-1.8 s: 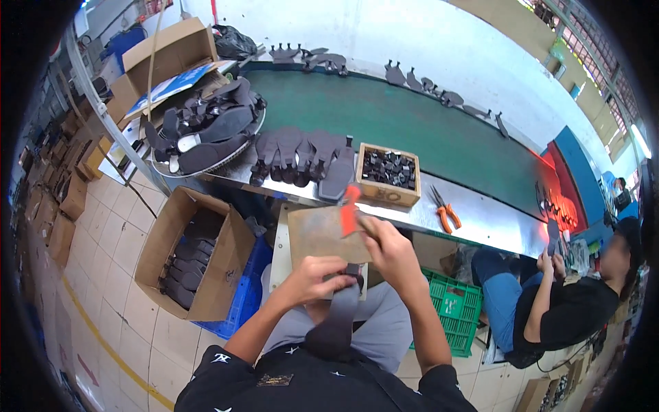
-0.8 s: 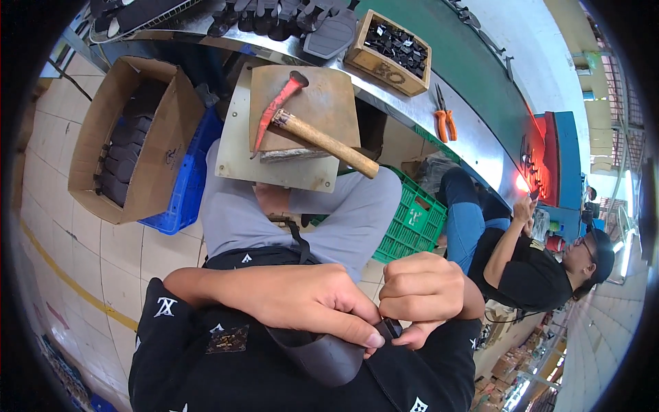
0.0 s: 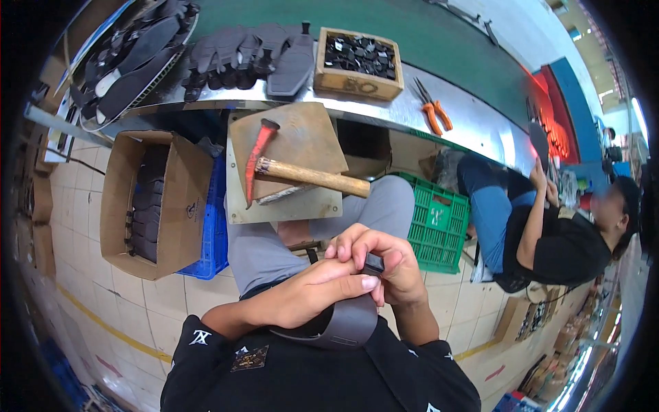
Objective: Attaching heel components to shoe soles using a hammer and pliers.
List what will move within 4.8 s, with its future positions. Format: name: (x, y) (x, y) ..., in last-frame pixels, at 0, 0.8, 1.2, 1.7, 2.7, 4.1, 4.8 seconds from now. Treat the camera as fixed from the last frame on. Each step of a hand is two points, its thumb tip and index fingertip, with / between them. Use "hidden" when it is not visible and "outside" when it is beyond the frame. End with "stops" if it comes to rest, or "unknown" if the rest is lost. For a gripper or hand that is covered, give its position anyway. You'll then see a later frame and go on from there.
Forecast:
dark heeled shoe sole: (345, 319) (336, 287) outside hidden hidden hidden hidden
left hand: (372, 283)/(378, 300) (353, 238)/(358, 237) (227, 8)/(210, 7) (287, 65)/(287, 61) (357, 318)/(355, 318) (374, 324)/(380, 327) (370, 320)/(375, 323)
right hand: (400, 253)/(352, 265) (385, 219)/(354, 214) (383, 325)/(374, 319) (387, 347)/(377, 332) (388, 227)/(387, 223) (390, 227)/(388, 224) (490, 146)/(499, 137)

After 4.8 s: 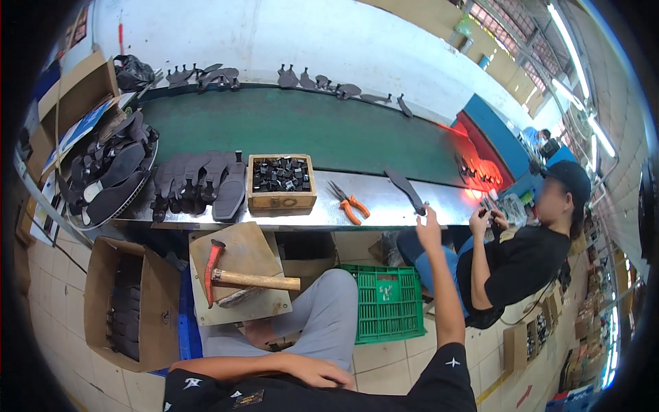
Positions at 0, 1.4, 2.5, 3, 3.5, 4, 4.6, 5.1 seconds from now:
red-headed hammer with wooden handle: (243, 279) (250, 277) (368, 327) (374, 273) (328, 289) (306, 267) (267, 227) (254, 235)
dark heeled shoe sole: (407, 191) (202, 348) (242, 280) (242, 280) (242, 280) (244, 277) (265, 283) (264, 284)
small black heel tip: hidden hidden hidden (316, 240) (286, 286) (273, 269) (245, 238) (240, 240)
left hand: (334, 389)/(341, 391) (166, 306)/(150, 283) (271, 173)/(272, 169) (310, 242)/(310, 229) (276, 296)/(277, 280) (239, 236)/(236, 224) (252, 246)/(246, 236) (250, 245)/(245, 232)
right hand: (419, 216)/(426, 205) (281, 295)/(273, 265) (354, 329)/(345, 339) (352, 273)/(340, 259) (286, 297)/(289, 283) (279, 274)/(281, 272) (255, 238)/(255, 228) (252, 242)/(249, 230)

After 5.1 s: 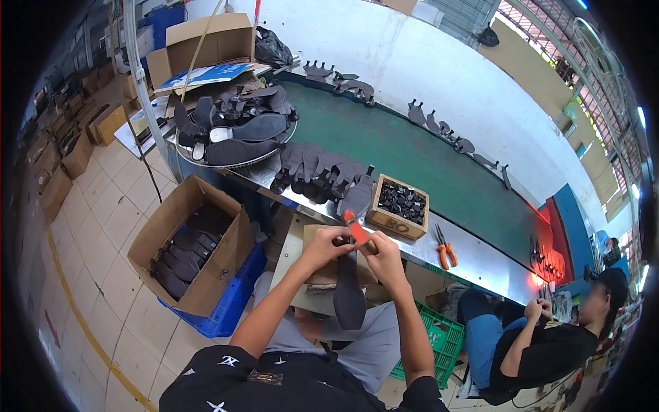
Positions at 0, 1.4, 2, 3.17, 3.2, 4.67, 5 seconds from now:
red-headed hammer with wooden handle: (366, 241) (449, 285) (381, 254) (383, 269) (386, 269) (361, 264) (361, 264)
dark heeled shoe sole: (348, 285) (348, 288) (351, 289) (350, 289) (350, 290) (347, 363) (361, 361)
left hand: (354, 248)/(353, 235) (348, 262)/(339, 216) (348, 266)/(338, 219) (350, 264)/(344, 224) (350, 264)/(343, 222) (371, 337)/(372, 347) (387, 344)/(392, 351)
right hand: (361, 246)/(363, 236) (403, 286)/(418, 261) (373, 263)/(379, 262) (373, 267)/(378, 264) (375, 265)/(380, 262) (388, 321)/(361, 322) (417, 335)/(385, 331)

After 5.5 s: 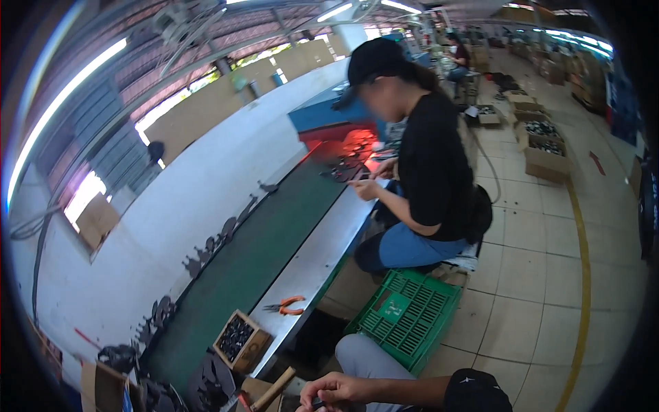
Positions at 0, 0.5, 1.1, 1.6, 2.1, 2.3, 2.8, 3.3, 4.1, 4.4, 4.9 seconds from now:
red-headed hammer with wooden handle: (266, 397) (266, 397) (266, 397) (266, 397) (266, 397) (266, 397) (266, 397) (266, 397) (266, 397) (266, 397) (283, 391)
dark heeled shoe sole: (317, 406) outside outside outside outside outside outside outside (195, 396) hidden hidden
dark heeled shoe sole: hidden hidden hidden hidden hidden (318, 244) (318, 244) (318, 244) (318, 244) (317, 242) outside
left hand: (324, 406)/(334, 403) outside outside outside outside outside outside outside (200, 404)/(193, 405) (210, 398)/(203, 396) (218, 395)/(206, 387)
right hand: (319, 393)/(306, 403) outside outside outside outside outside outside (284, 410)/outside (316, 327)/(316, 331) (332, 245)/(332, 238) (231, 408)/(221, 405)

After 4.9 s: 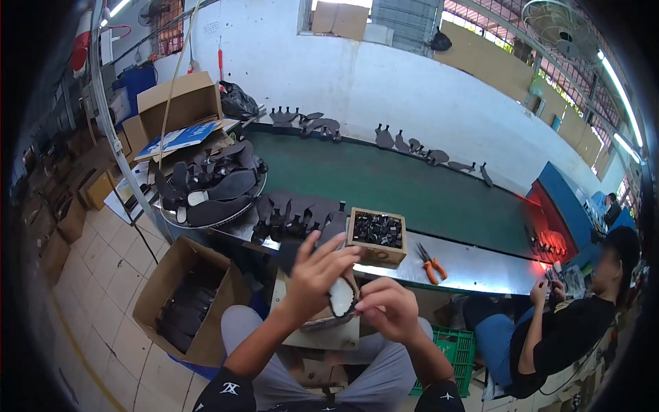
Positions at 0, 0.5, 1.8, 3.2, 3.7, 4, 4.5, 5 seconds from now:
red-headed hammer with wooden handle: (350, 307) (355, 315) (420, 323) (334, 278) (336, 275) (357, 281) (344, 283) (374, 292)
dark heeled shoe sole: (324, 280) (300, 296) (351, 309) (326, 321) stops
small black heel tip: hidden hidden (396, 263) (321, 279) (317, 278) (324, 278) stops
left hand: (347, 270)/(354, 256) (313, 278)/(289, 254) (386, 265)/(383, 262) (321, 288)/(319, 276) (325, 286)/(322, 273) (325, 286)/(323, 279) (324, 285)/(322, 278) (329, 298)/(306, 257)
right hand: (364, 308)/(362, 296) (362, 328)/(372, 316) (408, 316)/(401, 319) (331, 285)/(329, 273) (331, 282)/(330, 273) (351, 284)/(347, 281) (340, 286)/(338, 285) (355, 296)/(351, 288)

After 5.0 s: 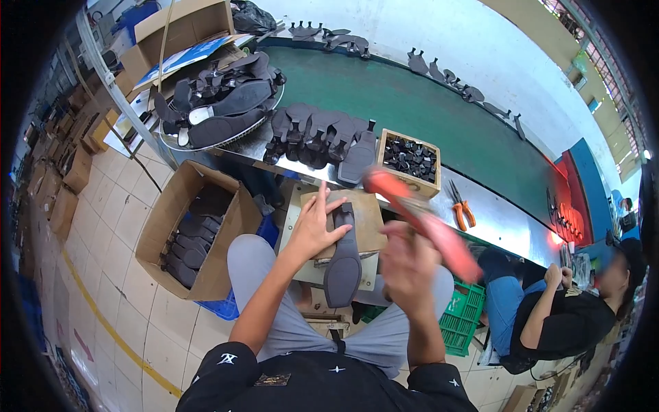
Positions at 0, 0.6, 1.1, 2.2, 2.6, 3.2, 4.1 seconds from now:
red-headed hammer with wooden handle: (412, 235) (377, 223) (361, 242) stops
dark heeled shoe sole: (344, 257) (344, 261) (345, 329) (371, 241) (349, 118) (342, 133) (354, 138)
small black heel tip: (347, 208) (351, 243) (356, 286) hidden hidden hidden hidden
left hand: (349, 230)/(326, 180) (345, 228)/(340, 205) (353, 299)/(349, 303) (358, 198)/(345, 194) (359, 105)/(341, 108) (350, 149)/(341, 140) (288, 390)/(308, 395)
right hand: (392, 238)/(385, 227) (369, 237)/(371, 221) (353, 254)/(349, 236) (438, 269)/(433, 269) (439, 295)/(434, 295) stops

